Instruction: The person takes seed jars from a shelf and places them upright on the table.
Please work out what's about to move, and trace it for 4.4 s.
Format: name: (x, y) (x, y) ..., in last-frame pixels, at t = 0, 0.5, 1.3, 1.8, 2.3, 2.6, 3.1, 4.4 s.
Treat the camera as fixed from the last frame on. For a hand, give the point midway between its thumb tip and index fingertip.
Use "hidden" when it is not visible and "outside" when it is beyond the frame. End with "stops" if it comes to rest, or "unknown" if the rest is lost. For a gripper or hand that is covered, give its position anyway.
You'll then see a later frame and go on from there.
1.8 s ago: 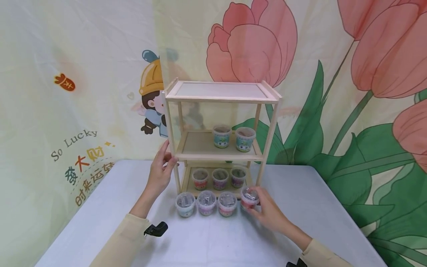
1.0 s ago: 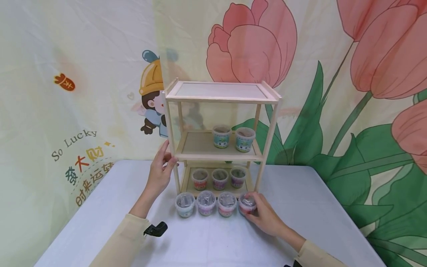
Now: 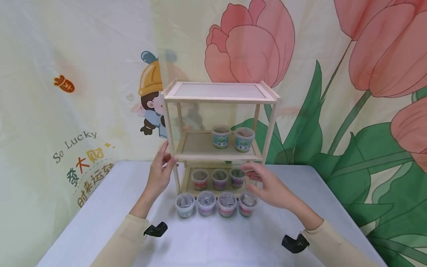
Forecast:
seed jar with teal label: (221, 137) (221, 137) (219, 137) (215, 138) (209, 141) (206, 151) (200, 177) (186, 216)
right hand: (242, 178) (225, 146) (214, 138) (212, 139) (205, 144) (202, 156) (196, 181) (181, 221)

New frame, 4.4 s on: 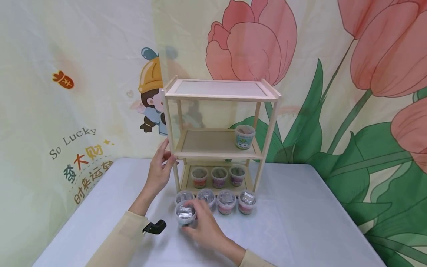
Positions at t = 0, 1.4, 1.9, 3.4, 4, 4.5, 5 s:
seed jar with teal label: (186, 214) (180, 223) stops
seed jar with teal label: (244, 137) (244, 137) (244, 137) (244, 136) (241, 136) (236, 139) (234, 151)
right hand: (181, 219) (176, 227) (184, 222) (238, 134) (236, 135) (231, 139) (228, 154)

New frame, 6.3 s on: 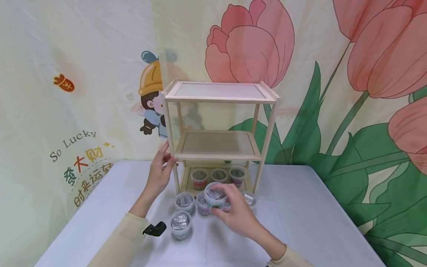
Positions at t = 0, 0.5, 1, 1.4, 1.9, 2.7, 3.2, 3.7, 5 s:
seed jar with teal label: (216, 197) (210, 210) (207, 218) (206, 221) stops
right hand: (209, 201) (204, 215) (200, 223) (199, 227) (198, 228) (206, 225) (208, 200) (200, 175) (195, 180)

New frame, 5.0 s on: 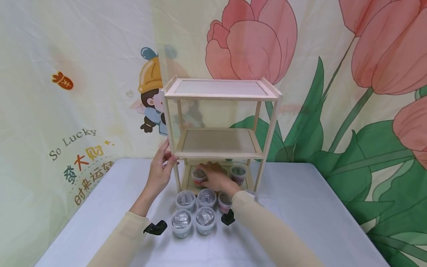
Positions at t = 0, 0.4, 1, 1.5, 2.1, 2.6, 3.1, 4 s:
seed jar with red label: (199, 177) (197, 174) (200, 168) (208, 172) (224, 181) (232, 195) (234, 205) (229, 221)
right hand: (196, 178) (193, 176) (195, 170) (205, 173) (221, 185) (230, 199) (231, 211) (226, 227)

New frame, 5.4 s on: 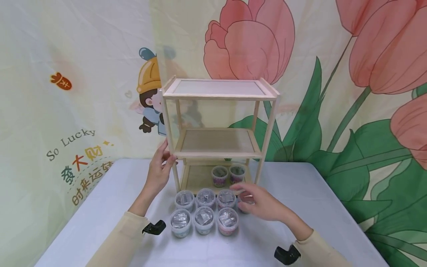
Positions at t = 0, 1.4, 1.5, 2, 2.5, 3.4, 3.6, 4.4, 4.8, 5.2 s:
seed jar with purple label: (220, 176) (214, 175) (214, 175) (212, 176) (212, 175) (236, 179) (243, 183) (253, 204) (253, 208) (251, 216)
right hand: (233, 198) (213, 179) (211, 178) (209, 176) (210, 174) (235, 181) (242, 185) (252, 206) (252, 210) (250, 217)

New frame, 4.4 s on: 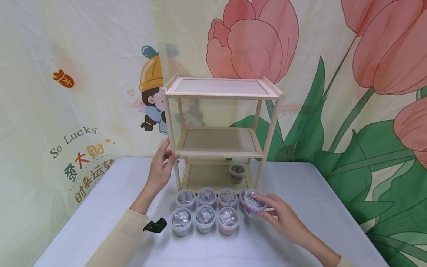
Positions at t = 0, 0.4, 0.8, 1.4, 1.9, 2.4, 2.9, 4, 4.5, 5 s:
seed jar with purple label: (254, 203) (254, 208) (252, 215) (252, 220) stops
right hand: (254, 205) (253, 209) (251, 217) (251, 223) (253, 224) (255, 202) (236, 176) (233, 175) stops

